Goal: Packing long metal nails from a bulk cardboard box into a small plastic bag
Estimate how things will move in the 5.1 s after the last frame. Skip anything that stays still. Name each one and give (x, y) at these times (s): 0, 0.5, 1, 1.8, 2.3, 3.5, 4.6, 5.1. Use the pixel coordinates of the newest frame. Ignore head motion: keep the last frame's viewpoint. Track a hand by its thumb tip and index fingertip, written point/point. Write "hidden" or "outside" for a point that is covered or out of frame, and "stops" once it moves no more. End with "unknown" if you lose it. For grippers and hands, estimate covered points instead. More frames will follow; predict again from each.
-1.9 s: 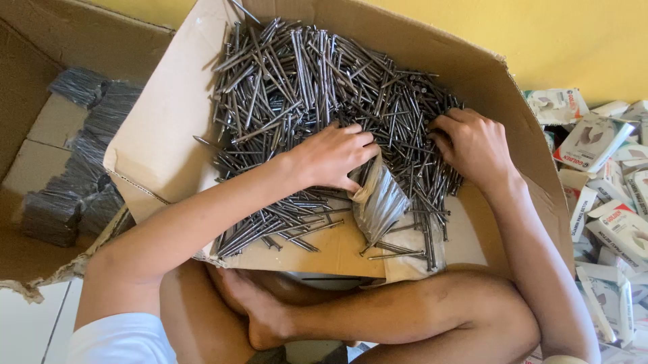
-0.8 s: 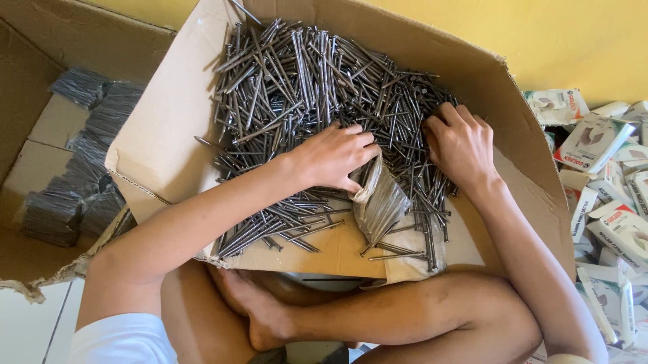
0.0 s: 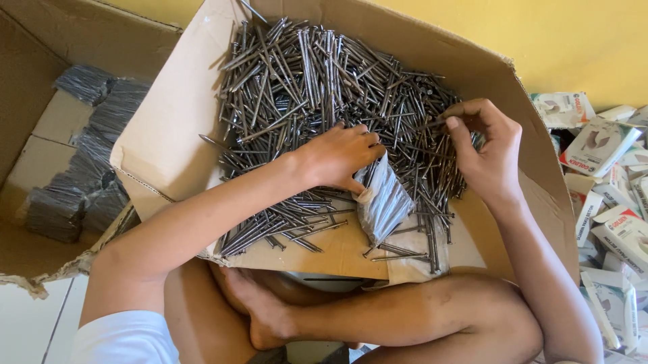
few long metal nails: (446, 121) (433, 136) (392, 154) (385, 162) hidden hidden hidden hidden
left hand: (360, 194)/(377, 154) (363, 194)/(381, 156) (360, 196)/(381, 155) (358, 192)/(377, 152) (359, 191)/(376, 151) (363, 190)/(381, 156) (387, 174)/(405, 146) (384, 170)/(406, 126)
right hand: (450, 119)/(450, 116) (459, 121)/(451, 121) (402, 146)/(397, 143) (394, 169)/(391, 165) (390, 209)/(385, 174) (392, 186)/(390, 176) (404, 190)/(405, 164) (391, 165)/(397, 159)

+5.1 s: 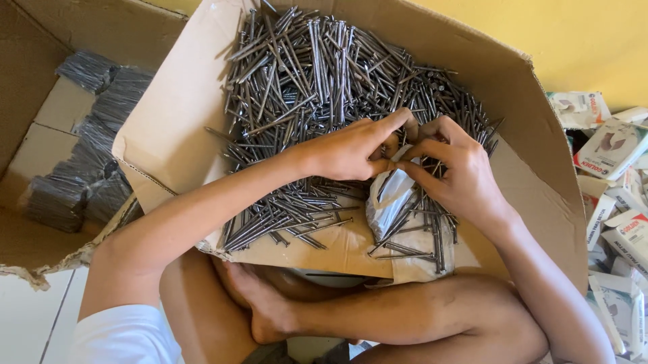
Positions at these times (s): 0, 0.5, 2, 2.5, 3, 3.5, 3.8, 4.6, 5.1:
few long metal nails: hidden hidden hidden hidden (428, 138) (391, 168) (385, 168) hidden hidden
left hand: (393, 170)/(417, 124) (384, 166)/(415, 118) (373, 171)/(391, 162) (368, 187)/(390, 157) (369, 190)/(387, 152) stops
right hand: (400, 165)/(407, 159) (404, 168)/(416, 136) (433, 158)/(433, 143) (432, 151)/(437, 138) (422, 144)/(439, 121) (397, 163)/(409, 150) (387, 166)/(391, 162) (385, 182)/(395, 178) (415, 145)/(419, 146)

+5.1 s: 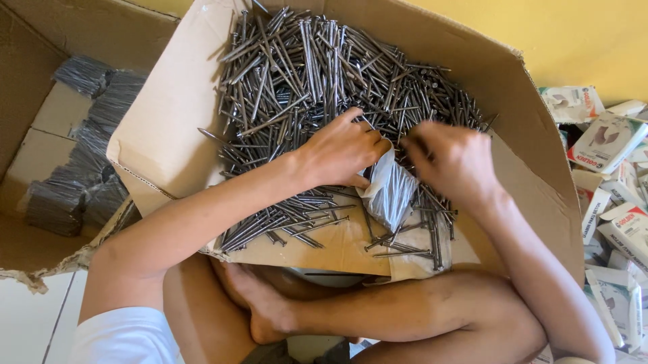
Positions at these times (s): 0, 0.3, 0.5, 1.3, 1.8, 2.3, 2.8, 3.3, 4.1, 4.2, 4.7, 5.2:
few long metal nails: hidden hidden hidden hidden hidden hidden (424, 132) (421, 139) (377, 168) (378, 168) hidden hidden
right hand: (410, 141)/(413, 142) (415, 135)/(426, 125) (419, 129)/(426, 122) (420, 133)/(426, 133) (439, 136)/(444, 125) (442, 129)/(443, 129) (426, 128)/(425, 127) (440, 129)/(448, 123) (383, 165)/(389, 153) (383, 165)/(389, 154) (392, 164)/(393, 159) (382, 173)/(393, 165)

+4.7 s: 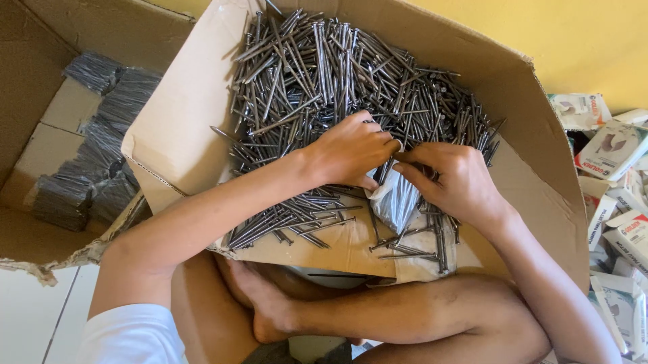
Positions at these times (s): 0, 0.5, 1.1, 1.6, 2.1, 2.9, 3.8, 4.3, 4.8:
few long metal nails: hidden hidden hidden hidden hidden hidden (437, 141) (450, 134) (392, 165)
right hand: (402, 166)/(402, 161) (391, 175)/(401, 167) (387, 178)/(402, 171) (408, 154)/(414, 159) (438, 140)/(444, 132) (437, 142)/(440, 132) (437, 145)/(439, 134) (455, 124)/(471, 120) (397, 162)/(404, 155)

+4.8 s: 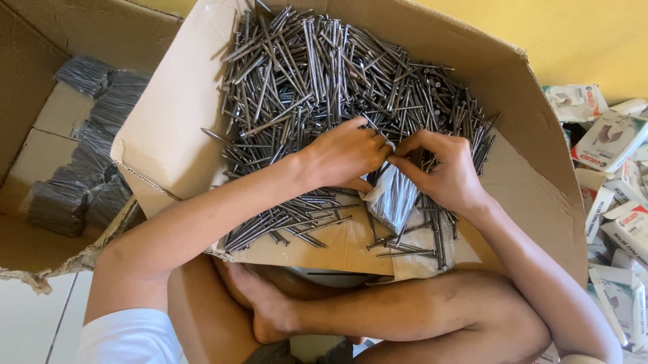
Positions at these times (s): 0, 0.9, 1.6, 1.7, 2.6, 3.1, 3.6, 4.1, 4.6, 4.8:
few long metal nails: hidden hidden hidden hidden hidden hidden (427, 144) (395, 163) stops
right hand: (392, 160)/(399, 153) (385, 172)/(398, 168) (427, 128)/(439, 121) (429, 138)/(438, 125) (429, 143)/(436, 121) (438, 145)/(440, 133) (430, 142)/(427, 136) (407, 162)/(409, 160) (400, 164)/(396, 174) (403, 159)/(407, 153)

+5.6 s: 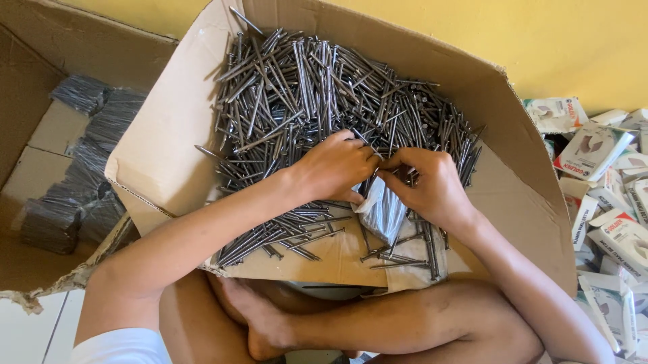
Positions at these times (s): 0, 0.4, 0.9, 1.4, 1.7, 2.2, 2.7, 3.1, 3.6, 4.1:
right hand: (384, 174)/(387, 166) (391, 186)/(388, 180) (384, 197)/(387, 190) (379, 203)/(381, 181) (376, 198)/(381, 178) (367, 196)/(386, 180) (418, 163)/(421, 146) (416, 153)/(419, 143) (416, 146)/(422, 143) (416, 138)/(422, 139)

